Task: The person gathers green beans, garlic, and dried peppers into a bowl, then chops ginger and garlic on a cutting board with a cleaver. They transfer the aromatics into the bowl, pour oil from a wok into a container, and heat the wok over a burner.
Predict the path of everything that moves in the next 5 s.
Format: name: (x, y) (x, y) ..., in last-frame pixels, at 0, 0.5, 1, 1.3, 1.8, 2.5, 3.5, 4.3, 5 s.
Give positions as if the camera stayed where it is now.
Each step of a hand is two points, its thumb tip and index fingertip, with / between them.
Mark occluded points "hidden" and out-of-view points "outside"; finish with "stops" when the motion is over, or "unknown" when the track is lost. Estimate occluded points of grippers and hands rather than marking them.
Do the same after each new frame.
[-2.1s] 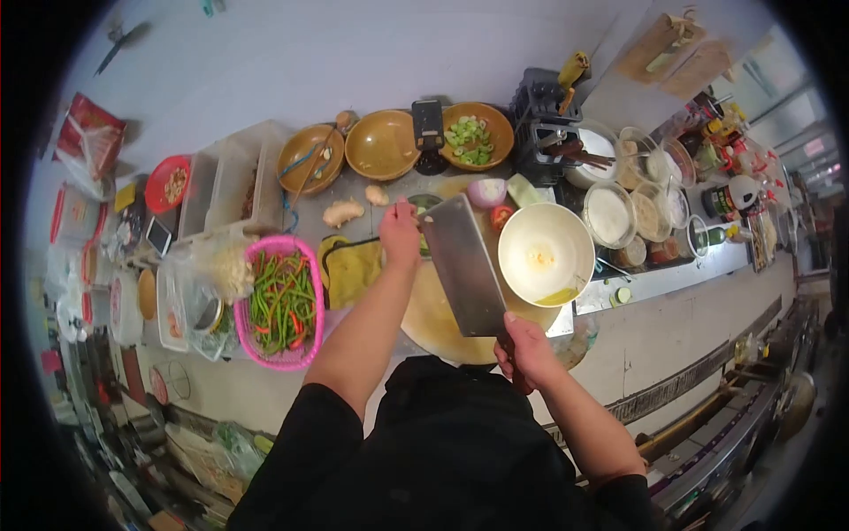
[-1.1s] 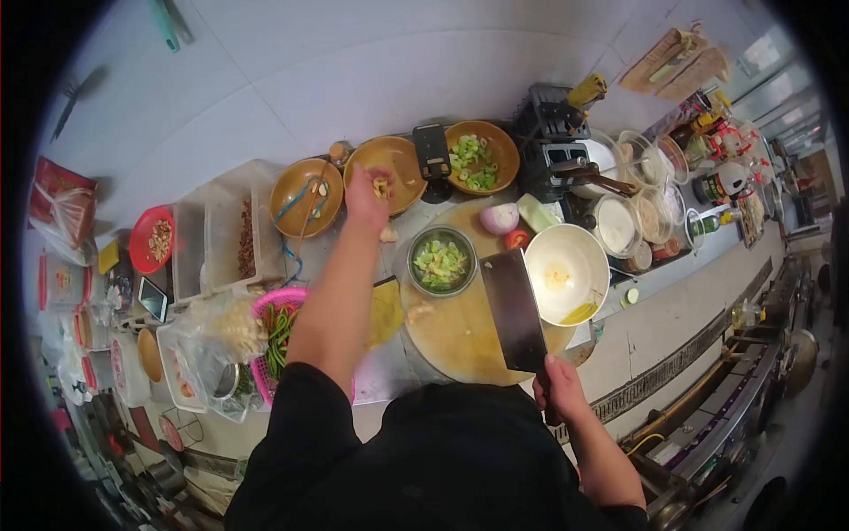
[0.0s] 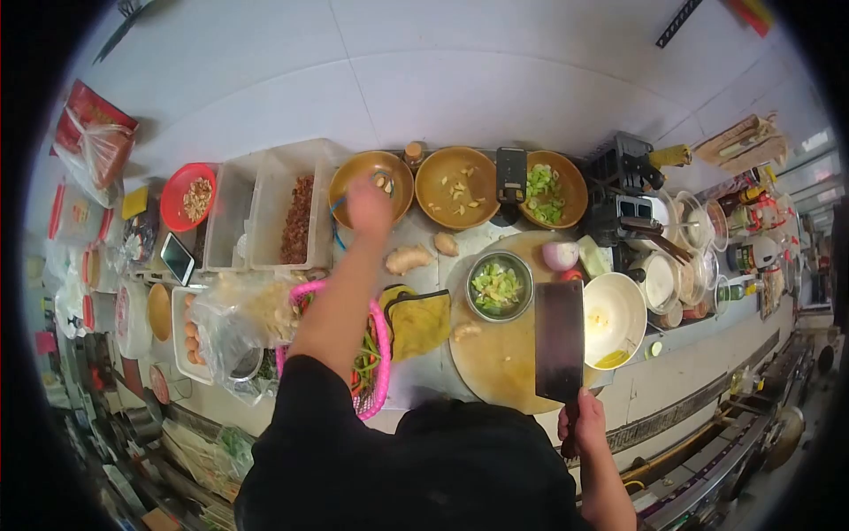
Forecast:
steel cleaver: (561, 356) (556, 350) (549, 350) (561, 359) (573, 415) (558, 437) (532, 456) (524, 425) (537, 421)
small handful of garlic cloves: (385, 185) (384, 183) (434, 259) (467, 307) (517, 381) hidden (519, 372) (519, 372) (529, 382)
left hand: (375, 185)/(374, 175) (384, 185)/(385, 178) (379, 209)/(375, 206) (370, 186)/(368, 185) (517, 397)/(521, 389) (529, 395)/(532, 382) (491, 400)/(499, 386) (501, 394)/(503, 387) (540, 397)/(543, 374)
right hand: (584, 388)/(572, 409) (578, 384)/(563, 407) (573, 383)/(562, 405) (581, 394)/(569, 416) (585, 444)/(576, 456) (549, 481)/(553, 453) (513, 497)/(529, 470) (530, 458)/(519, 461) (553, 443)/(532, 469)

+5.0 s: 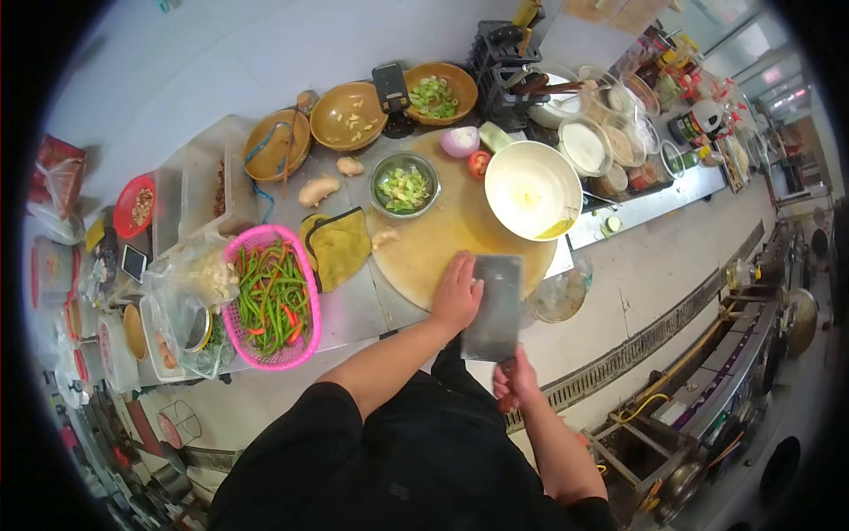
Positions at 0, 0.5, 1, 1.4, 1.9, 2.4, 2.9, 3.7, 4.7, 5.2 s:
steel cleaver: (494, 320) (478, 269) (488, 300) (486, 297) (483, 299) (480, 300) (478, 301) (476, 294) stops
empty steel bowl nested in a yellow bowl: (194, 328) (194, 328) (194, 328) (189, 320) (214, 315) (223, 324) (234, 299) (254, 305) stops
small handful of garlic cloves: (475, 284) (442, 234) (407, 181) stops
left hand: (483, 288)/(476, 261) (413, 168)/(406, 172) (186, 285)/(162, 287) (202, 337)/(197, 335) (229, 344)/(223, 342) (234, 357)/(230, 347) (230, 324)/(220, 310) (203, 345)/(202, 333) (217, 292)/(212, 281) (196, 283)/(193, 277)
right hand: (521, 343)/(507, 379) (506, 300)/(495, 334) (512, 322)/(508, 346) (509, 320)/(503, 342) (505, 322)/(498, 340) (500, 324)/(493, 342) (498, 324)/(492, 341) (497, 316)/(491, 334) stops

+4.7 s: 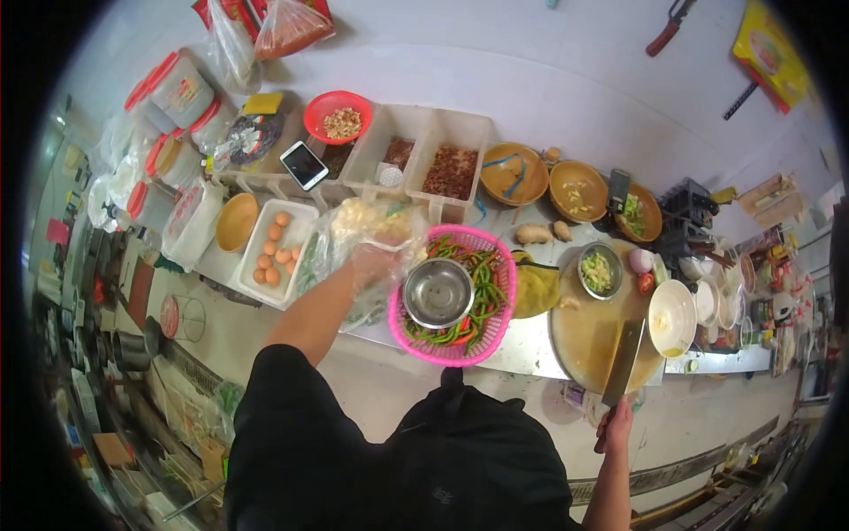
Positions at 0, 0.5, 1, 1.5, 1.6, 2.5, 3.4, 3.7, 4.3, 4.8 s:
steel cleaver: (621, 374) (621, 375) (625, 376) (628, 395) (629, 394) (622, 396) (589, 412) (587, 414) (616, 387) (614, 391)
large handful of peeled garlic cloves: hidden (373, 230) (566, 283) (669, 366) (679, 366) (672, 358) stops
left hand: (404, 258)/(402, 245) (380, 234)/(379, 226) (516, 270)/(518, 258) (607, 377)/(615, 370) (606, 378)/(617, 372) (589, 335)/(597, 331) (583, 327)/(591, 322) (586, 327)/(595, 320) (594, 357)/(602, 338) (583, 350)/(597, 343)
right hand: (626, 397)/(612, 408) (627, 396)/(614, 408) (627, 400)/(614, 414) (627, 424)/(613, 430) (629, 422)/(614, 425) (618, 429)/(621, 420) (560, 456)/(589, 431) (572, 468)/(586, 433) (603, 434)/(608, 403) (595, 436)/(609, 400)

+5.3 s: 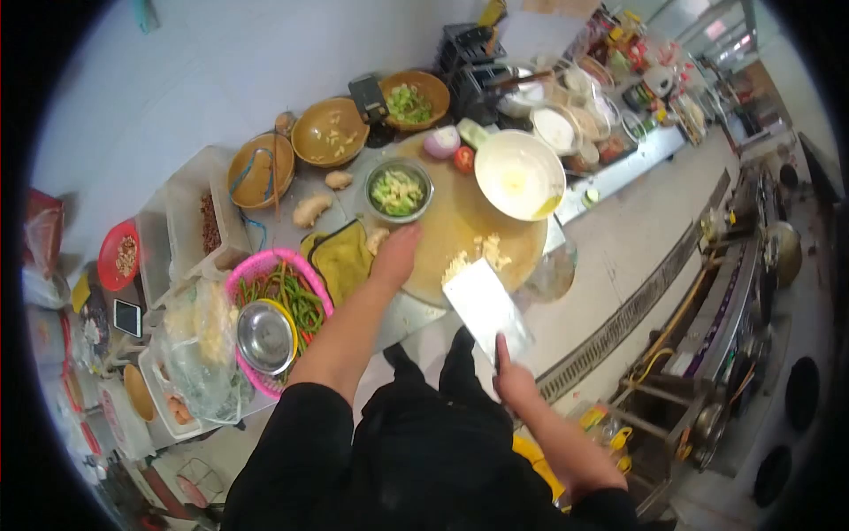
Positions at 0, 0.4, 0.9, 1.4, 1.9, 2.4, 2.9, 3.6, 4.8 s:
steel cleaver: (491, 319) (520, 308) (519, 280) (507, 273) (512, 277) (502, 282) (487, 292) (548, 308) (486, 246)
large handful of peeled garlic cloves: (478, 256) (478, 256) (487, 251) (478, 255) (473, 263) (473, 263) (473, 263) (475, 267) (408, 183)
left hand: (411, 242)/(422, 227) (437, 259)/(443, 242) (480, 273)/(477, 245) (470, 271)/(469, 258) (465, 269)/(467, 260) (449, 285)/(448, 272) (443, 294)/(440, 282) (475, 251)/(469, 222) (382, 141)/(383, 156)
right hand: (499, 375)/(502, 335) (522, 366)/(532, 326) (532, 320)/(523, 329) (522, 310)/(513, 321) (513, 315)/(507, 326) (504, 320)/(496, 329) (494, 327)/(487, 332) (558, 336)/(543, 356) (515, 285)/(508, 310)

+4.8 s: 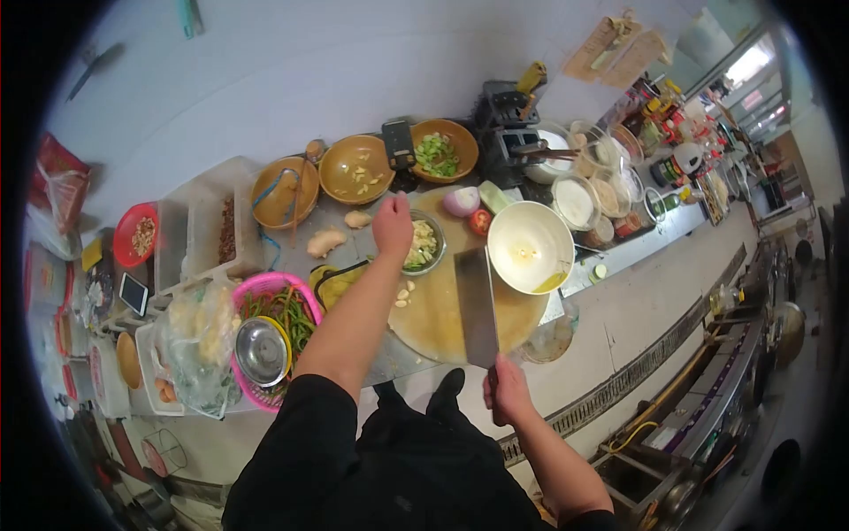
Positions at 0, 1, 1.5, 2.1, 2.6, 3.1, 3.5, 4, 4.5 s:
steel cleaver: (479, 321) (461, 285) stops
steel bowl of chopped aromatics: (418, 243) (236, 322) (227, 336) (230, 333) (220, 315) (225, 319) (224, 321) (233, 314) (231, 328)
large handful of peeled garlic cloves: (421, 239) (232, 319) (224, 331) (228, 328) (216, 313) hidden hidden hidden hidden
handful of dried red chilies: hidden hidden (233, 248) (237, 245) (181, 289) (209, 317) (207, 319) (218, 312) (216, 328)
left hand: (403, 195)/(402, 208) (221, 348)/(219, 348) (203, 356)/(204, 354) (205, 353)/(205, 352) (197, 333)/(198, 338) (201, 337)/(202, 343) (200, 339)/(200, 346) (207, 334)/(207, 339) (206, 347)/(207, 350)
right hand: (501, 357)/(490, 378) (353, 301)/(350, 272) (219, 257)/(239, 244) (227, 256)/(234, 242) (178, 292)/(181, 290) (213, 247)/(217, 240) (219, 252)/(222, 242) (185, 290)/(193, 285) (212, 256)/(217, 251)

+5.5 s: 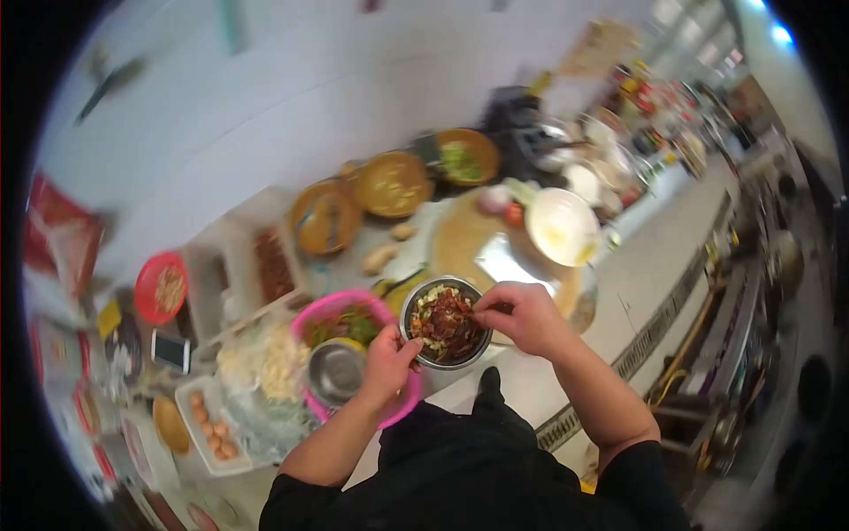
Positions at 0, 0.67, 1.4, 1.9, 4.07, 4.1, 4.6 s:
steel bowl of chopped aromatics: (446, 323) (680, 372) (728, 293) (676, 198) hidden hidden hidden
handful of dried red chilies: (448, 321) (680, 372) (728, 294) (676, 198) hidden hidden hidden
left hand: (419, 342)/(416, 338) (678, 348)/(674, 345) (730, 280)/(725, 273) (675, 197)/(670, 194) (738, 229)/(735, 231) (744, 233)/(741, 238) (762, 258)/(758, 263)
right hand: (481, 318)/(475, 306) (685, 384)/(683, 377) (731, 306)/(730, 303) (732, 234)/(729, 234) (760, 239)/(759, 240) (762, 237)/(762, 237) (739, 295)/(737, 300)

